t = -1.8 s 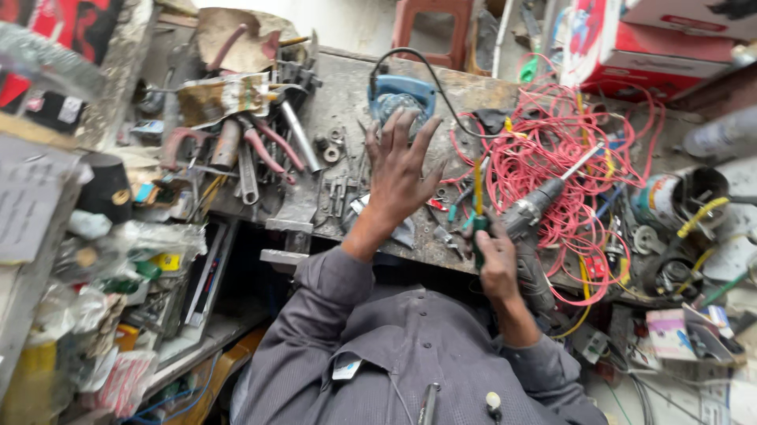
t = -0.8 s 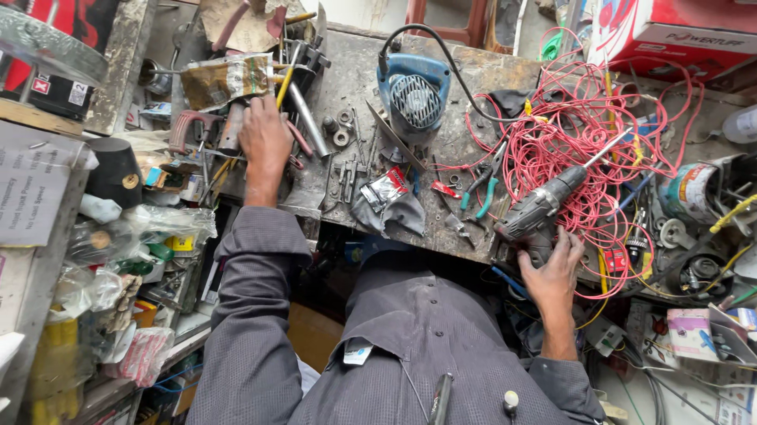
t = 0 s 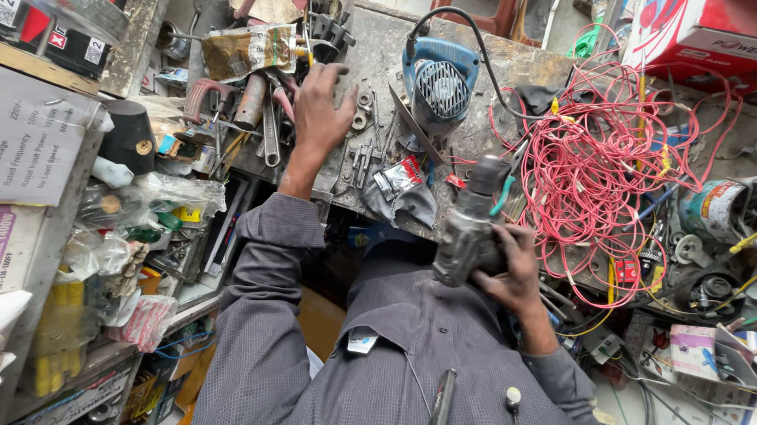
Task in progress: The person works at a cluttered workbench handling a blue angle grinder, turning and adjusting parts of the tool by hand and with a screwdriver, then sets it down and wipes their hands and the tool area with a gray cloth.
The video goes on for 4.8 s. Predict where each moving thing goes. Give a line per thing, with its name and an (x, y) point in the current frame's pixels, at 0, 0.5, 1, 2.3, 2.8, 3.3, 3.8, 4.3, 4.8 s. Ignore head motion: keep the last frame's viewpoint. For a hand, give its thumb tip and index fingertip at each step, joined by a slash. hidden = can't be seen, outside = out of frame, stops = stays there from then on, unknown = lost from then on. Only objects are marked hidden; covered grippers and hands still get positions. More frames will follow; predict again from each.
blue power cutter with disc: (439, 85) (439, 85) (439, 85) (482, 117) (490, 105) (454, 92) (437, 101) (434, 107) (433, 107)
green-handled screwdriver with yellow shaft: (311, 78) (325, 92) stops
gray cordless drill: (467, 236) (386, 199) (394, 197) stops
tangled red wire: (594, 171) (594, 171) (594, 171) (619, 181) (615, 184) (609, 177) (610, 174) (603, 171) (608, 167)
left hand: (356, 90)/(345, 71) (345, 74)/(337, 65) (422, 5)/(418, 5) (465, 75)/(440, 70) (483, 85)/(484, 68) (454, 109)/(470, 73) (433, 112)/(426, 92) (420, 121)/(415, 99) (419, 124)/(415, 101)
right hand: (472, 263)/(490, 223) (419, 231)/(412, 188) (469, 172)/(471, 160) outside outside outside/(746, 223) outside outside outside

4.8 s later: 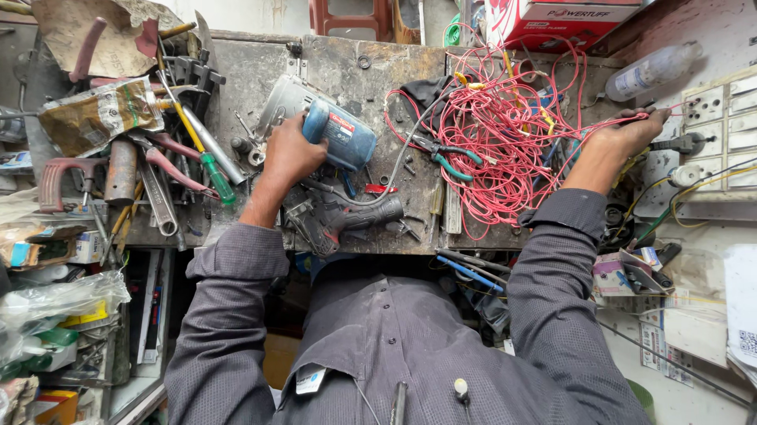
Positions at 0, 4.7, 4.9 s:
blue power cutter with disc: (324, 128) (367, 119) (368, 117)
left hand: (324, 141)/(313, 119) (313, 146)/(322, 135) (316, 147)/(324, 136)

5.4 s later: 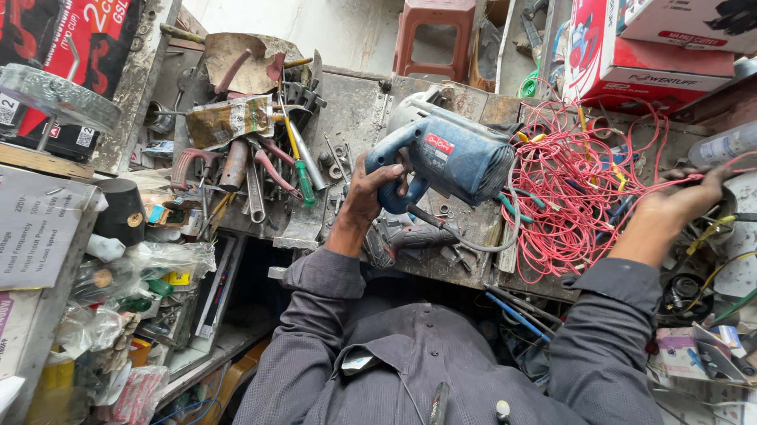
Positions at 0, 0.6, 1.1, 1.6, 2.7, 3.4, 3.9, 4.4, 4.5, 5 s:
blue power cutter with disc: (445, 151) (438, 156) (433, 157) (430, 149) (450, 129) (452, 139) stops
left hand: (398, 169)/(402, 164) (423, 175)/(419, 162) (426, 174)/(420, 161) (447, 189)/(437, 168) (475, 177)/(472, 173) (475, 184)/(474, 176) (507, 194)/(475, 176) (503, 193)/(476, 181) (502, 193)/(475, 181) (491, 195)/(473, 178)
right hand: (749, 157)/(727, 157) (637, 206)/(646, 207) (609, 221)/(618, 228) (443, 198)/(477, 149) (452, 153)/(455, 154) (452, 178)/(460, 159) (511, 210)/(516, 191) (520, 232)/(520, 222) (515, 227)/(515, 219) (494, 202)/(495, 193)

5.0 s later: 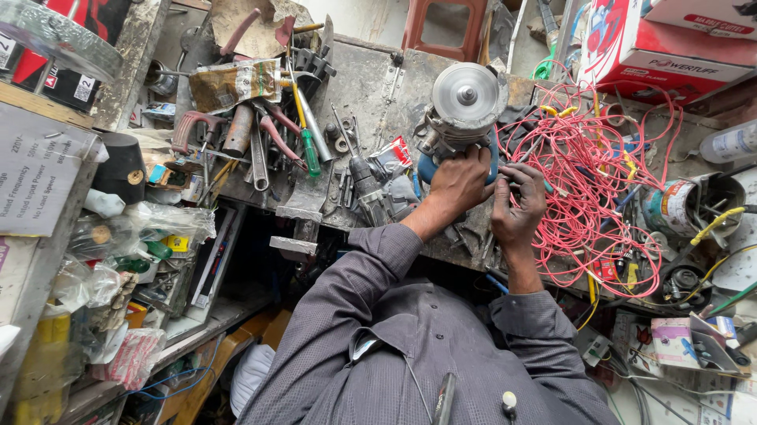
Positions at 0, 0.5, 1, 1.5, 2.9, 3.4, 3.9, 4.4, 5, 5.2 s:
left hand: (497, 179)/(480, 161) (488, 170)/(480, 160) (486, 171)/(480, 158) (486, 171)/(480, 159) (485, 171)/(480, 161) (486, 171)/(481, 161) (491, 179)/(486, 159) (405, 159)/(396, 146) (380, 153)/(380, 148) (382, 167)/(377, 164)
right hand: (500, 185)/(502, 176) (488, 176)/(494, 164) (481, 172)/(489, 159) (484, 176)/(491, 161) (485, 177)/(492, 163) (486, 177)/(491, 161) (489, 176)/(498, 161) (513, 202)/(520, 191) (513, 218)/(516, 210) (500, 217)/(502, 211)

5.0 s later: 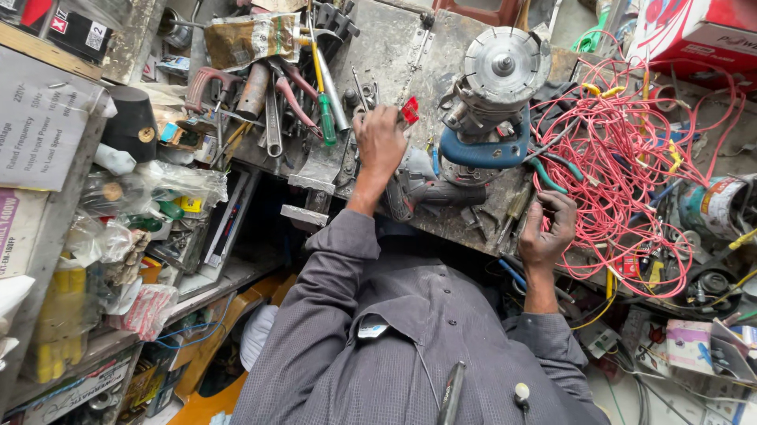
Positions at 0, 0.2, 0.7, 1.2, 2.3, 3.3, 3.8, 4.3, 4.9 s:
small red and clear plastic packet: (406, 116) (412, 133) (471, 207) (481, 233) (603, 51) stops
left hand: (400, 125)/(400, 119) (401, 140)/(396, 137) (459, 216)/(459, 199) (450, 225)/(448, 218) (463, 206)/(454, 185) (464, 190)/(446, 123) (469, 215)/(464, 139) (468, 168)/(462, 118) (447, 148)/(434, 102)
right hand: (535, 204)/(539, 196) (521, 201)/(523, 195) (477, 215)/(476, 209) (498, 226)/(489, 219) (520, 200)/(517, 188) (558, 189)/(510, 131) (501, 178)/(479, 122) (463, 191)/(463, 136) (632, 187)/(578, 149)

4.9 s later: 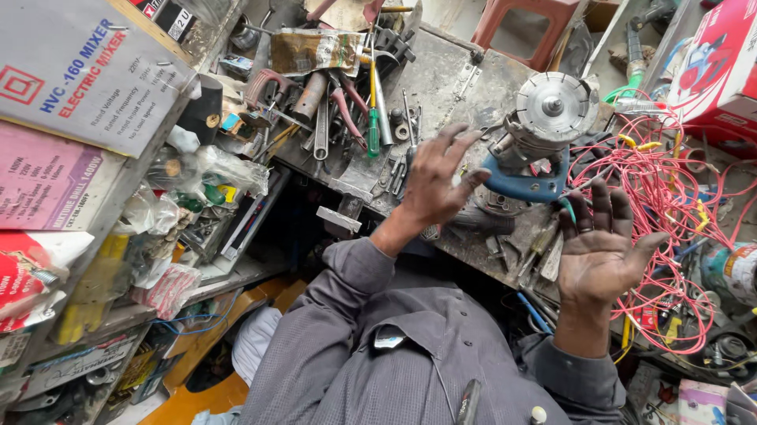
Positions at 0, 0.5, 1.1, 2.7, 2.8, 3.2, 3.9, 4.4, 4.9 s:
gray cordless drill: (435, 222) (435, 222) (428, 194) (436, 195) stops
gray cloth: (452, 185) (452, 185) (448, 184) (483, 200) (473, 210) (479, 212) (502, 211) (482, 213) (453, 195)
left hand: (487, 175)/(477, 132) (445, 203)/(435, 171) (441, 211)/(406, 167) (447, 215)/(467, 205) (458, 223)/(477, 212) (460, 211)/(498, 212) (510, 223)/(529, 218) (489, 181)/(483, 194) (433, 145)/(469, 166)
right hand: (661, 238)/(609, 195) (609, 254)/(585, 236) (458, 198)/(458, 190) (465, 217)/(460, 205) (443, 241)/(435, 225) (460, 242)/(473, 185) (548, 223)/(483, 196) (538, 225)/(465, 199) (507, 250)/(485, 194)

